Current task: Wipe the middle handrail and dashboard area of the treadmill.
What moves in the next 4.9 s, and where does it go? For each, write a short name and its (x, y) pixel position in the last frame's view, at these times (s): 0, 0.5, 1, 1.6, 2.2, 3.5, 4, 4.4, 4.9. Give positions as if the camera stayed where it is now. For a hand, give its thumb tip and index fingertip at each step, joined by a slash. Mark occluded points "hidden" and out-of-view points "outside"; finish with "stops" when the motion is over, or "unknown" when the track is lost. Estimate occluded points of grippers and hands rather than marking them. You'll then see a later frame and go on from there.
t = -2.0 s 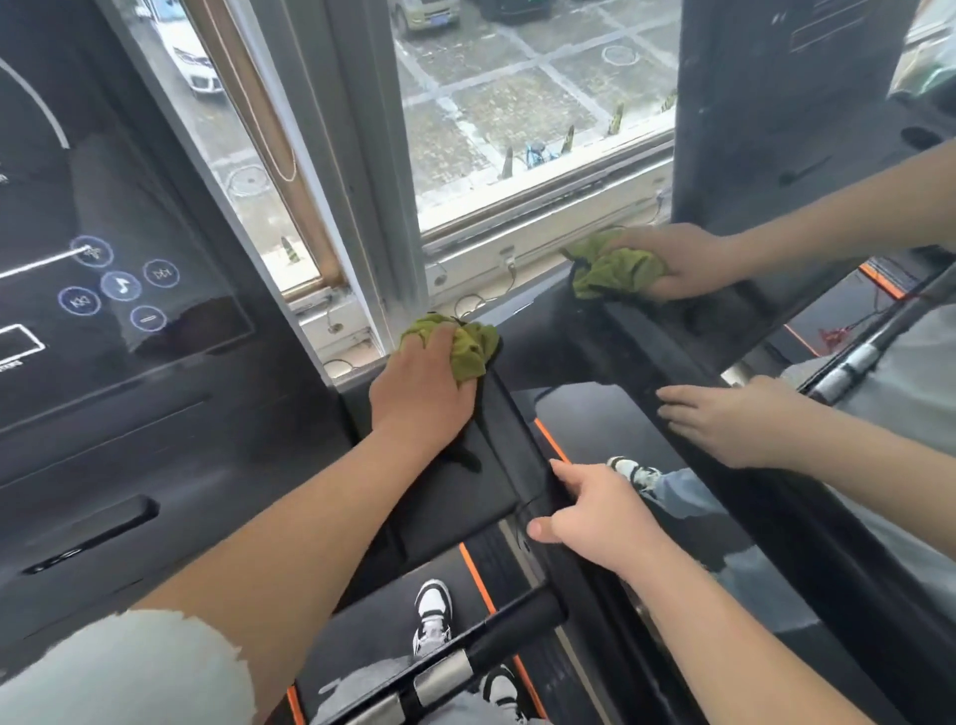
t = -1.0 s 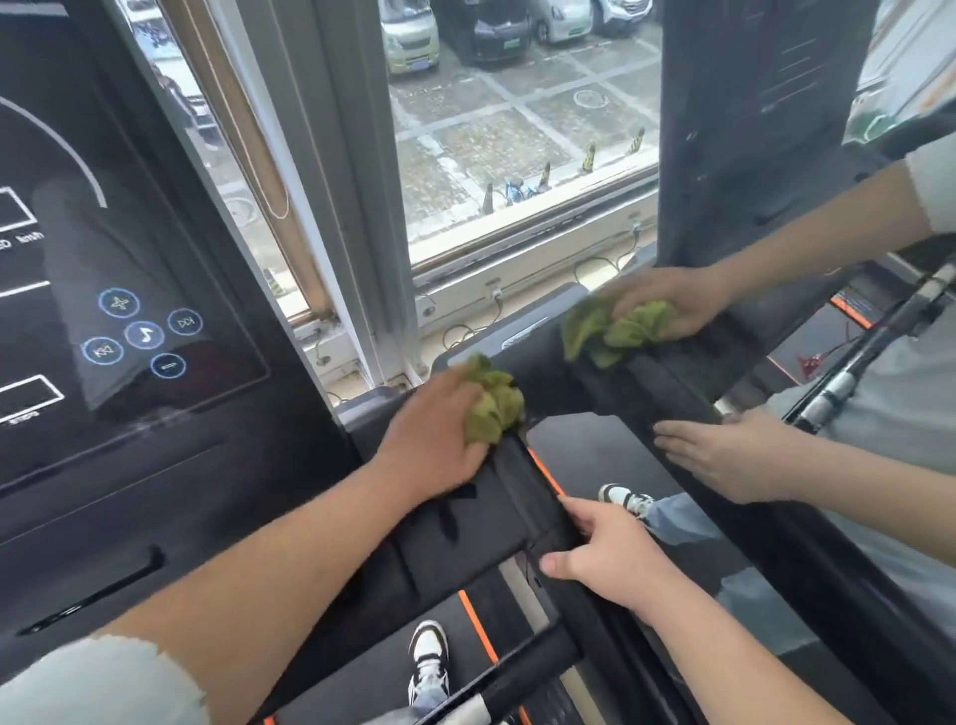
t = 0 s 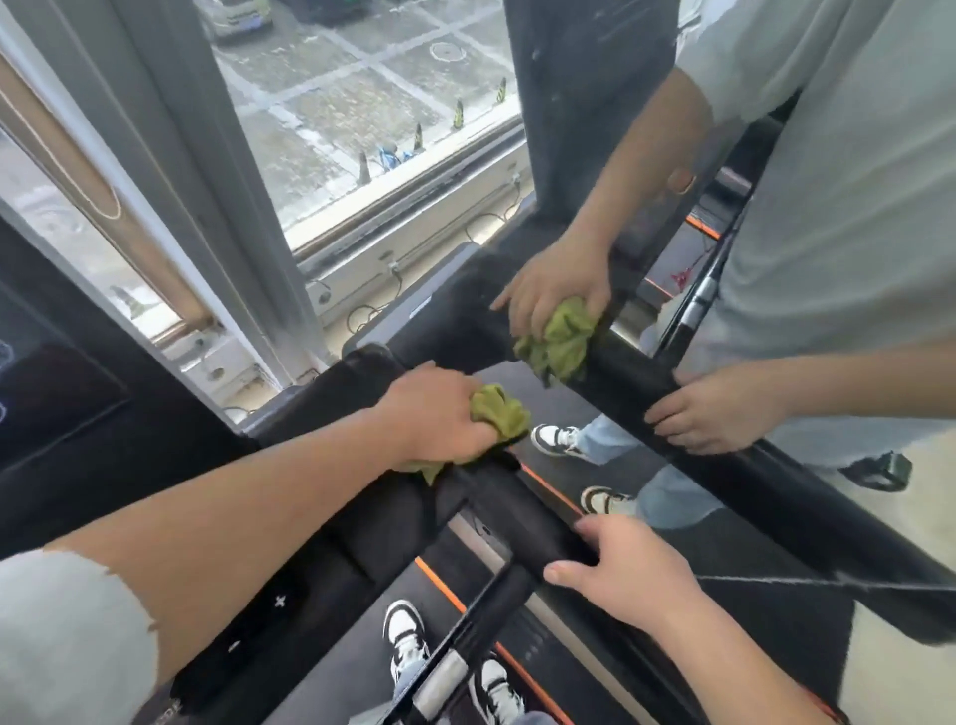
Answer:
green and dark grey rag: (485, 422) (506, 436) (578, 524) (576, 532) (657, 650) (546, 507) (604, 583) (603, 637) (628, 699)
left hand: (497, 423)/(471, 424) (521, 436)/(487, 438) (567, 556)/(555, 513) (579, 576)/(559, 524) (645, 605)/(642, 578) (565, 541)/(548, 506) (606, 606)/(575, 575) (597, 641)/(549, 636) (610, 691)/(583, 676)
right hand: (541, 568)/(566, 537) (563, 589)/(587, 556) (657, 685)/(655, 597) outside/(675, 616) outside/(677, 649) (665, 700)/(671, 588) outside/(719, 642) outside/(712, 681) outside/(698, 644)

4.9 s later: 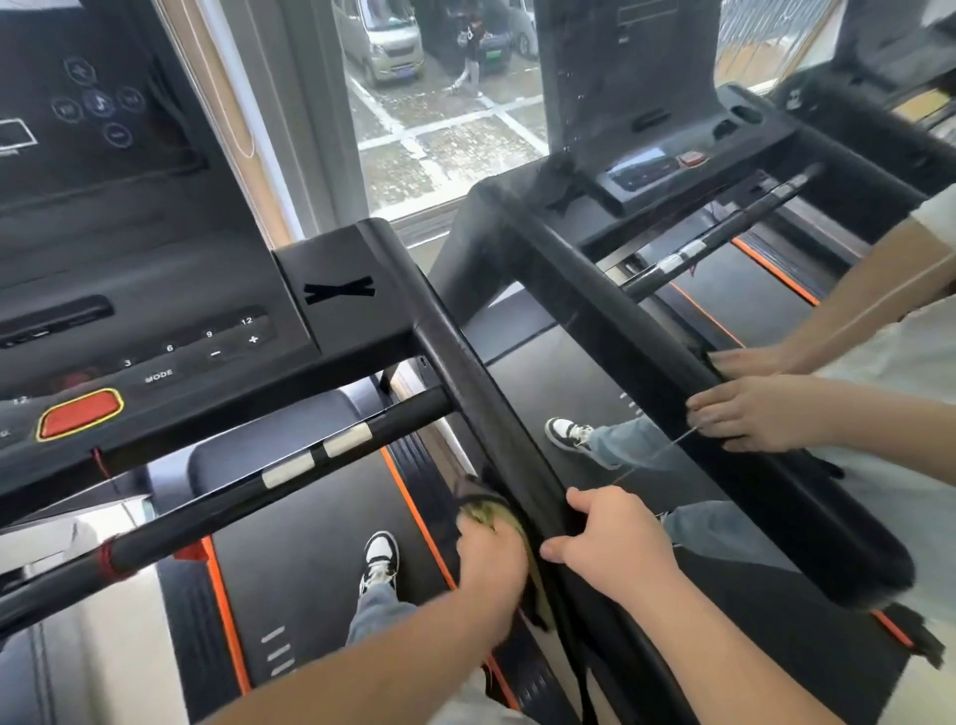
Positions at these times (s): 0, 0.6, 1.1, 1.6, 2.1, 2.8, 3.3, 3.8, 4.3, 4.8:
green and dark grey rag: (508, 535) (513, 544) (528, 614) (481, 367) (593, 495) outside outside (713, 684) (537, 424) (569, 473)
left hand: (491, 516)/(477, 512) (466, 467)/(480, 480) (524, 522)/(537, 553) (492, 394)/(482, 375) (608, 552)/(588, 528) outside outside (732, 658)/(713, 606) (482, 537)/(473, 566) (491, 507)/(478, 529)
right hand: (540, 544)/(569, 478) (541, 538)/(568, 473) (542, 531)/(573, 481) (592, 589)/(610, 546) outside outside outside (732, 681)/(715, 622) (518, 427)/(534, 417) (550, 494)/(559, 466)

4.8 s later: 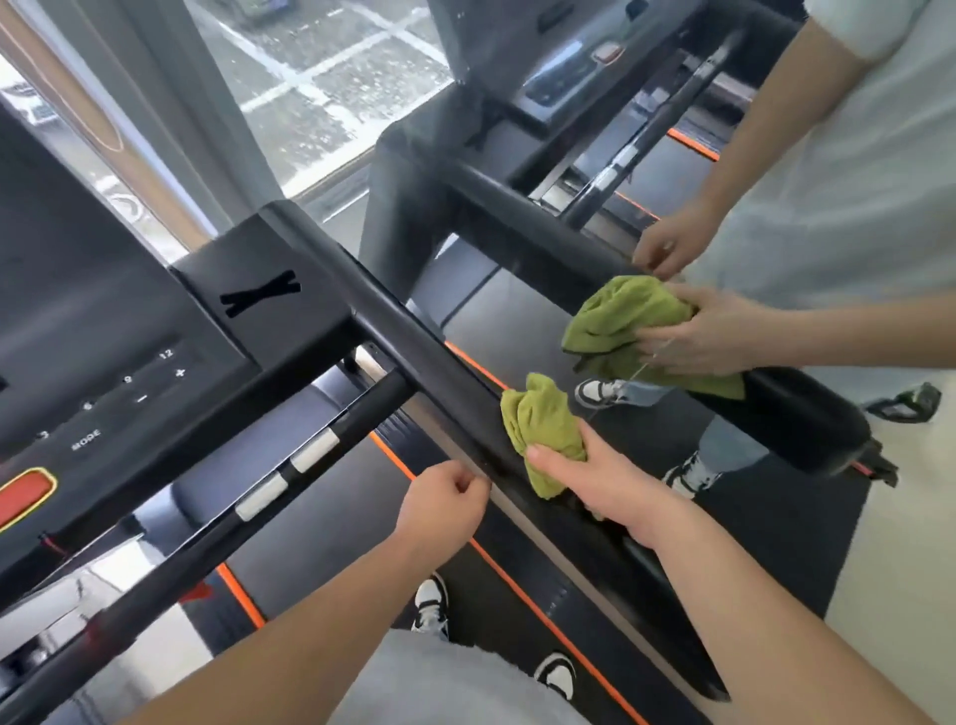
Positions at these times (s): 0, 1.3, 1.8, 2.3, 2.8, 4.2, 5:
green and dark grey rag: (542, 428) (776, 656) (628, 689) (558, 516) (436, 387) outside (523, 467)
left hand: (476, 476)/(468, 500) (680, 697)/(682, 715) (582, 616)/(601, 613) (615, 522)/(566, 469) (504, 385)/(434, 349) outside (524, 459)/(491, 404)
right hand: (529, 453)/(532, 422) (751, 676)/(776, 661) outside/(633, 665) (634, 459)/(617, 437) (642, 470)/(621, 452) outside (662, 619)/(657, 613)

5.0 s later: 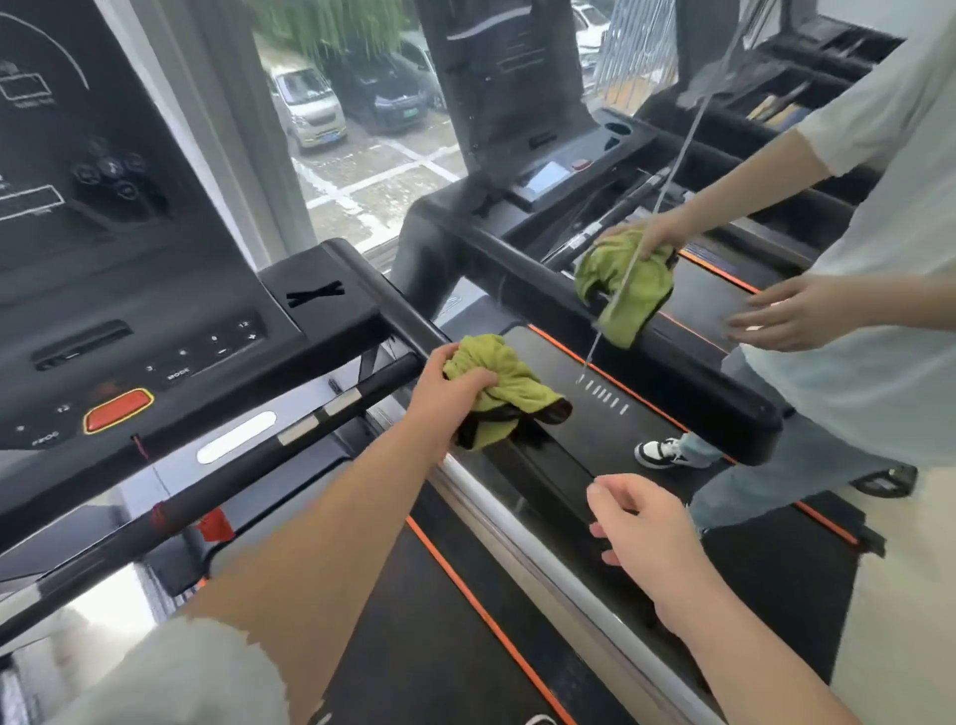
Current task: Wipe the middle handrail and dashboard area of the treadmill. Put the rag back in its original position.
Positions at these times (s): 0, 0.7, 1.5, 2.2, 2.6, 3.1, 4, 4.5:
green and dark grey rag: (497, 389) (665, 630) outside hidden hidden hidden hidden hidden
left hand: (498, 377)/(477, 347) (667, 632)/(668, 606) (785, 716)/(819, 695) unknown
right hand: (591, 485)/(589, 483) (718, 545)/(711, 540) outside outside unknown

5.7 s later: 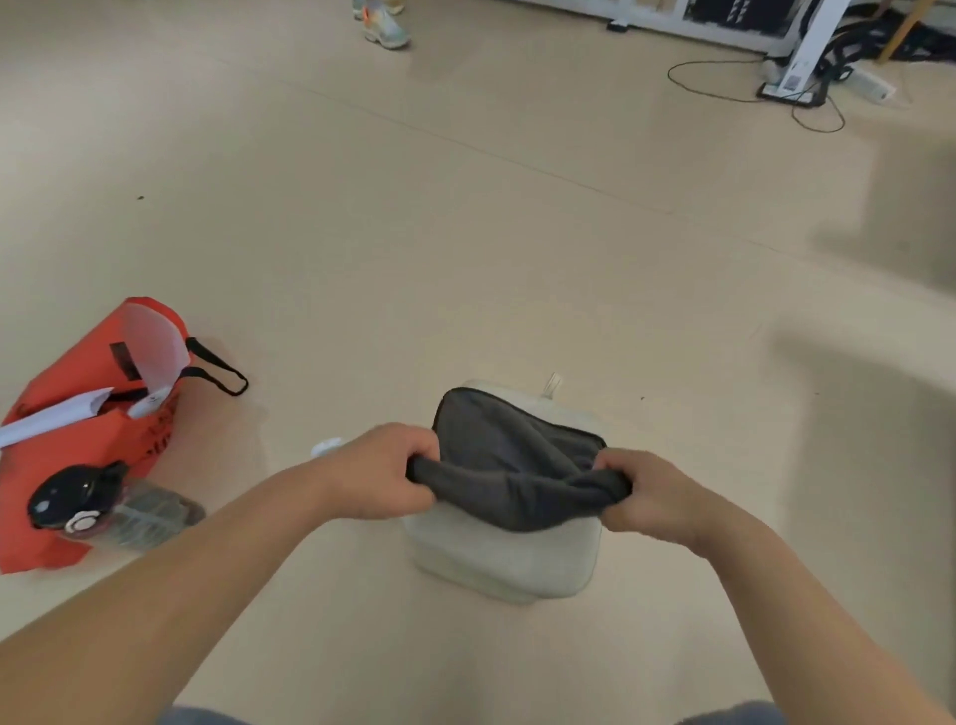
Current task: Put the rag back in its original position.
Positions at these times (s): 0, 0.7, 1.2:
green and dark grey rag: (515, 466) (505, 496) (488, 493)
left hand: (420, 492)/(418, 481) (428, 454)/(403, 451) (421, 442)/(410, 445)
right hand: (611, 522)/(609, 505) (596, 480)/(606, 469) (567, 479)/(584, 494)

